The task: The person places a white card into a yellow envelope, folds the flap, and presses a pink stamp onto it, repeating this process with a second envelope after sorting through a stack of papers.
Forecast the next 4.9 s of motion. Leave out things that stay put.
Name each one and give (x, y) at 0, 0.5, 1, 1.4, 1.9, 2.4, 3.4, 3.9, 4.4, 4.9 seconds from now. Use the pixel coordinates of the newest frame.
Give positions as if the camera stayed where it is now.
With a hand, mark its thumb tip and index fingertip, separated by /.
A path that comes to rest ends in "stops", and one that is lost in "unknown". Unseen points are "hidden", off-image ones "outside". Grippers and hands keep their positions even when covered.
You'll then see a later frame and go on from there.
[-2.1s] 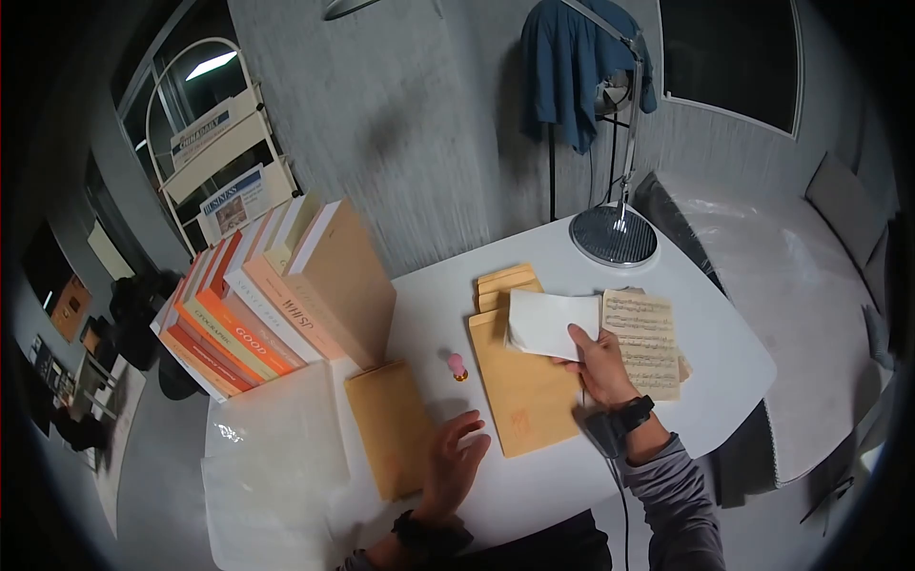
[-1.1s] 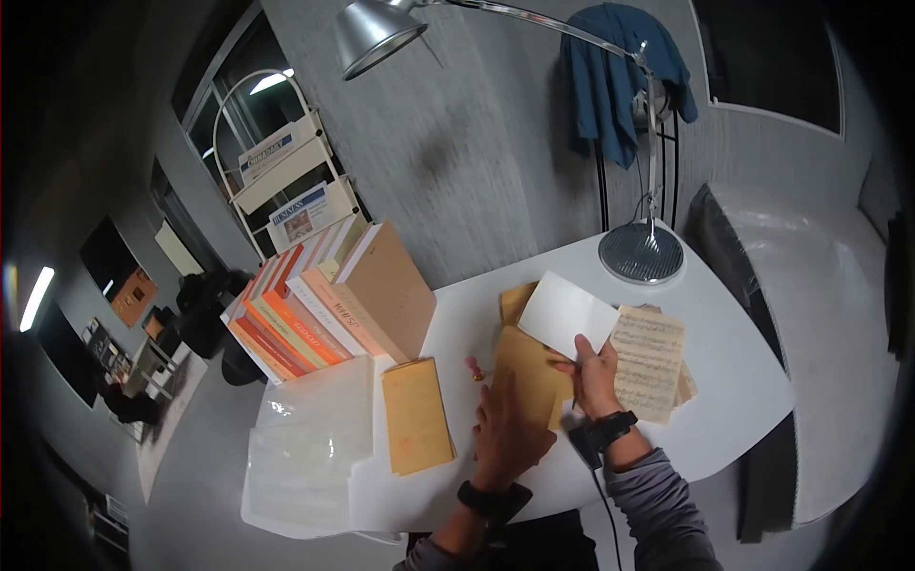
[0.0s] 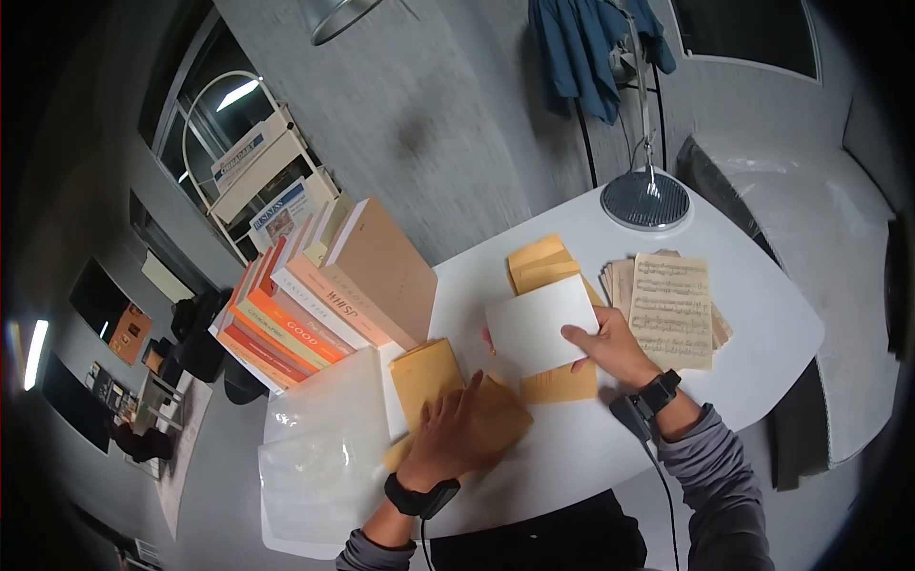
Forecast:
folded white paper: (542, 327) (536, 343) (537, 353) (543, 354) (547, 358) (548, 356) (538, 372) (548, 386) (557, 360) (542, 370)
yellow envelope: (465, 425) (451, 418) (446, 419) (443, 417) (446, 417) (447, 414) (439, 430) stops
left hand: (502, 457)/(476, 374) (484, 438)/(465, 366) (483, 439)/(454, 364) (484, 440)/(455, 364) (487, 438)/(462, 362) (487, 439)/(457, 364) (538, 413)/(541, 402) (543, 400)/(547, 386) (515, 436)/(477, 367) (501, 434)/(467, 358)
right hand: (565, 331)/(557, 328) (556, 343)/(554, 339) (556, 351)/(555, 353) (560, 347)/(565, 355) (566, 354)/(566, 358) (568, 350)/(566, 354) (574, 391)/(569, 395) (567, 395)/(575, 367) (568, 358)/(579, 359) (555, 366)/(564, 353)

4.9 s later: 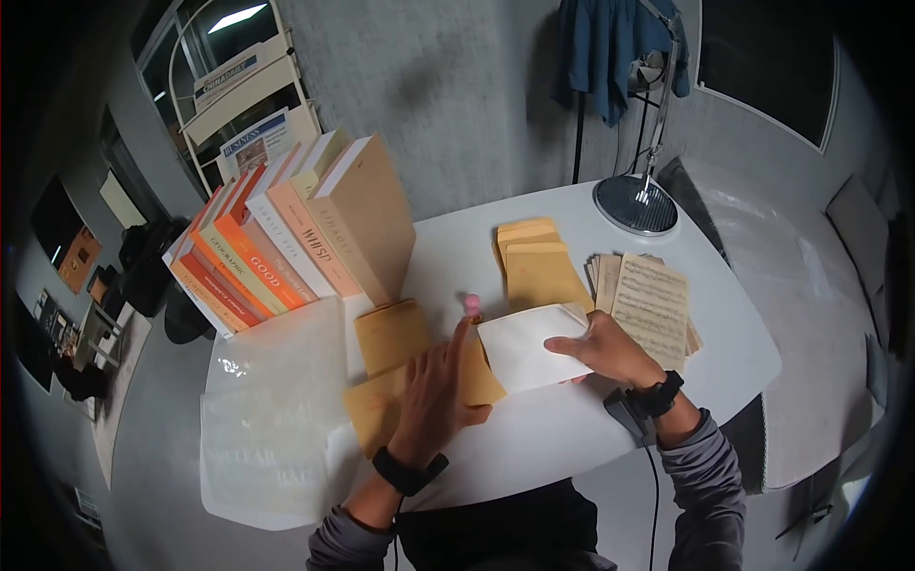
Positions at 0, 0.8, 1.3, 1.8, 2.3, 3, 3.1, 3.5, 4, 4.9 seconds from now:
folded white paper: (535, 347) (539, 355) (528, 357) (520, 379) (532, 385) (523, 387) (526, 383) (559, 388) (550, 437) hidden
yellow envelope: (426, 395) (429, 396) (426, 398) (432, 438) (451, 443) (436, 422) (438, 422) (454, 403) (414, 445) (433, 464)
left hand: (481, 407)/(462, 323) (485, 417)/(466, 329) (474, 420)/(442, 327) (405, 398)/(411, 391) (445, 393)/(446, 386) (457, 373)/(454, 374) (450, 371)/(450, 368) (502, 476)/(509, 473) (408, 469)/(397, 381) (470, 512)/(430, 402)
right hand: (552, 344)/(557, 333) (550, 353)/(563, 341) (532, 363)/(534, 337) (531, 378)/(536, 348) (537, 385)/(543, 356) (538, 387)/(539, 396) (547, 377)/(549, 388) (585, 391)/(575, 384) (572, 436)/(564, 435) (535, 449)/(508, 447)

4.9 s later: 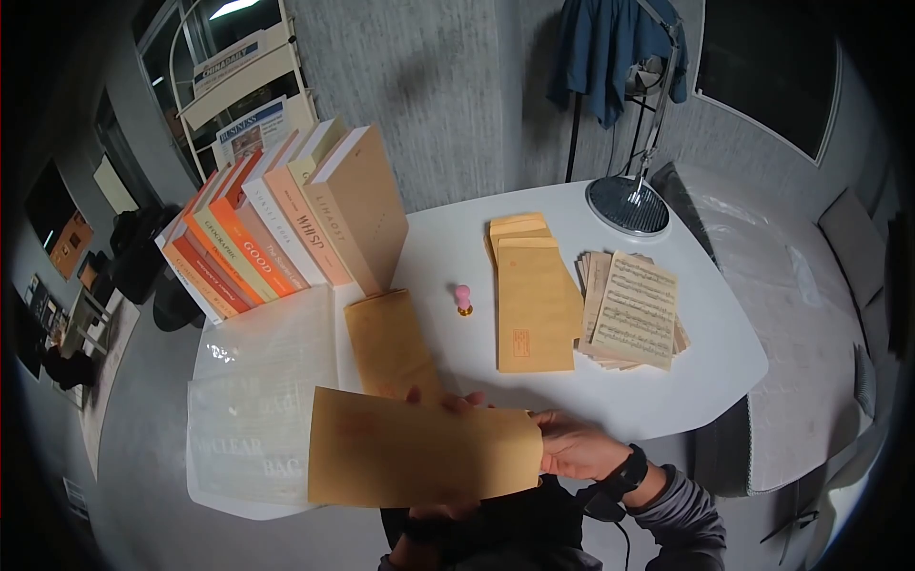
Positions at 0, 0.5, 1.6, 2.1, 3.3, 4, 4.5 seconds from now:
yellow envelope: (422, 451) (391, 453) (382, 400) (378, 400) (391, 371) (389, 361) (405, 370)
small stack of yellow envelopes: (390, 345) (390, 345) (390, 345) (390, 345) (390, 345) (392, 356) (404, 370)
pink stamp: (463, 300) (463, 300) (362, 324) (404, 318) (402, 334) (367, 345) (367, 345)
left hand: (459, 499)/(420, 389) (485, 471)/(402, 384) (370, 438)/(319, 427) (363, 439)/(320, 431) (369, 415)/(365, 431) (401, 417)/(364, 390) (416, 444)/(396, 385)
right hand: (523, 439)/(496, 437) (493, 425)/(484, 422) (395, 324)/(405, 311) (437, 312)/(445, 307) (446, 332)/(459, 322) (391, 309)/(388, 280) (425, 303)/(425, 300)

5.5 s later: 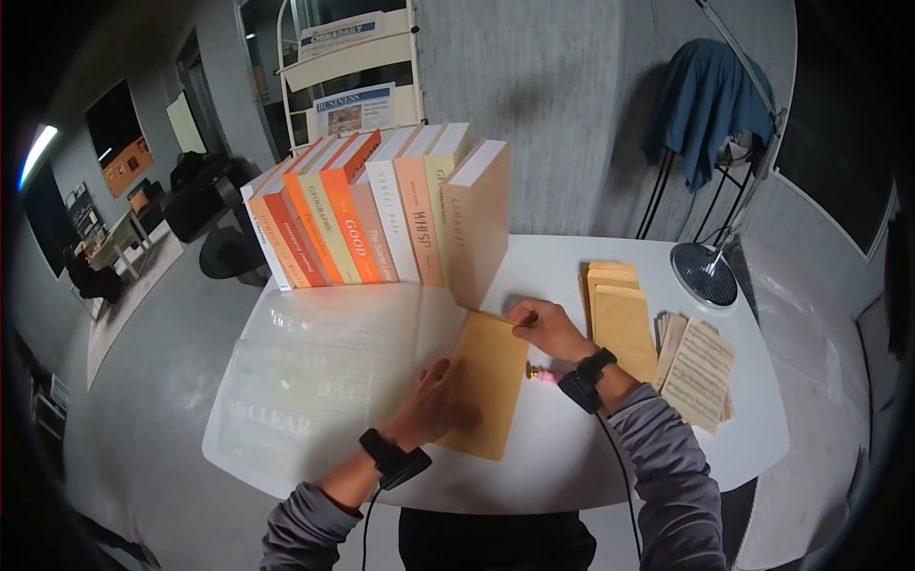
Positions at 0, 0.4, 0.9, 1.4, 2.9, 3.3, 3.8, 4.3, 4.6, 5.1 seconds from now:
yellow envelope: (483, 384) (477, 393) (472, 404) (470, 400) (476, 388) (475, 379) (474, 380) (473, 391) stops
small stack of yellow envelopes: (482, 384) (475, 393) (471, 403) (468, 399) (474, 388) (474, 380) (474, 380) (475, 392) stops
left hand: (473, 421)/(474, 365) (488, 395)/(492, 326) (487, 403)/(485, 333) (481, 399)/(477, 335) (497, 429)/(470, 357) (492, 414)/(467, 345) (501, 404)/(467, 353) (489, 413)/(465, 357) (495, 399)/(472, 343) (497, 424)/(469, 351)
right hand: (517, 329)/(514, 321) (514, 338)/(512, 335) (507, 356)/(504, 343) (523, 364)/(517, 352) (557, 363)/(563, 361) (525, 348)/(519, 320) (516, 346)/(514, 331) (529, 330)/(526, 322) (538, 328)/(528, 316) (569, 371)/(567, 347)

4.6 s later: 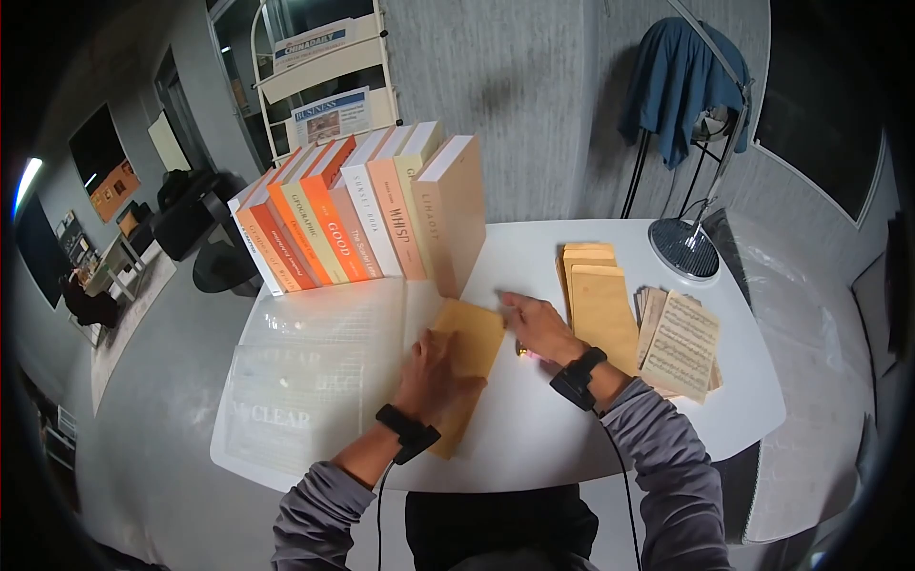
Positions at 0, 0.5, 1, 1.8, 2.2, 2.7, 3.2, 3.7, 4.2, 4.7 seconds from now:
yellow envelope: (456, 373) (460, 368) (453, 365) (449, 356) stops
small stack of yellow envelopes: (456, 373) (460, 368) (453, 365) (446, 354) stops
pink stamp: (526, 353) (532, 344) (527, 353) (513, 378) (513, 378) (513, 378) (513, 378) (513, 378) (542, 359) (560, 347)
left hand: (478, 380)/(453, 328) (482, 404)/(451, 336) (436, 439)/(445, 370) (421, 394)/(392, 362) (443, 393)/(384, 357) (434, 391)/(432, 390) (433, 394)/(434, 378) (499, 439)/(505, 429) (519, 404)/(512, 379) (538, 378)/(538, 330)
right hand: (514, 309)/(505, 299) (545, 347)/(543, 325) (483, 329)/(486, 308) (498, 334)/(488, 319) (493, 333)/(480, 314) (491, 329)/(484, 322) (479, 315)/(477, 315) (466, 307)/(468, 309) (467, 308)/(479, 303) (642, 312)/(653, 291)

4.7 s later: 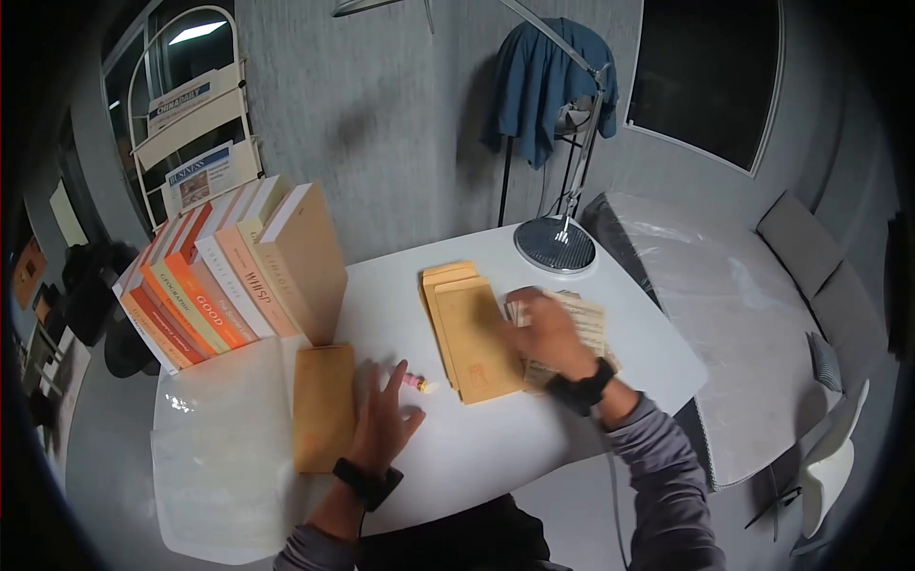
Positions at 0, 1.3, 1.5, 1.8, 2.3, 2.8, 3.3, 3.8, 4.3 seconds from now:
sheet music page: (578, 331) (498, 399) (514, 406) (521, 409) (524, 411) (528, 403) (510, 394) stops
vintage page with ornate print: hidden hidden hidden hidden hidden hidden (563, 337) (568, 327) (543, 358)
left hand: (417, 411)/(400, 366) (477, 397)/(483, 398) (480, 403)/(483, 402) (481, 406)/(486, 404) (480, 405)/(486, 405) (478, 397)/(490, 400) (462, 393)/(470, 389) (461, 391)/(470, 387) (458, 388)/(464, 376)
right hand: (502, 326)/(511, 301) (568, 337)/(595, 320) (577, 328)/(588, 328) (575, 325)/(587, 326) (600, 312)/(600, 317) (589, 304)/(588, 311) (571, 320)/(587, 313) (595, 305)/(594, 313) (538, 339)/(542, 361)

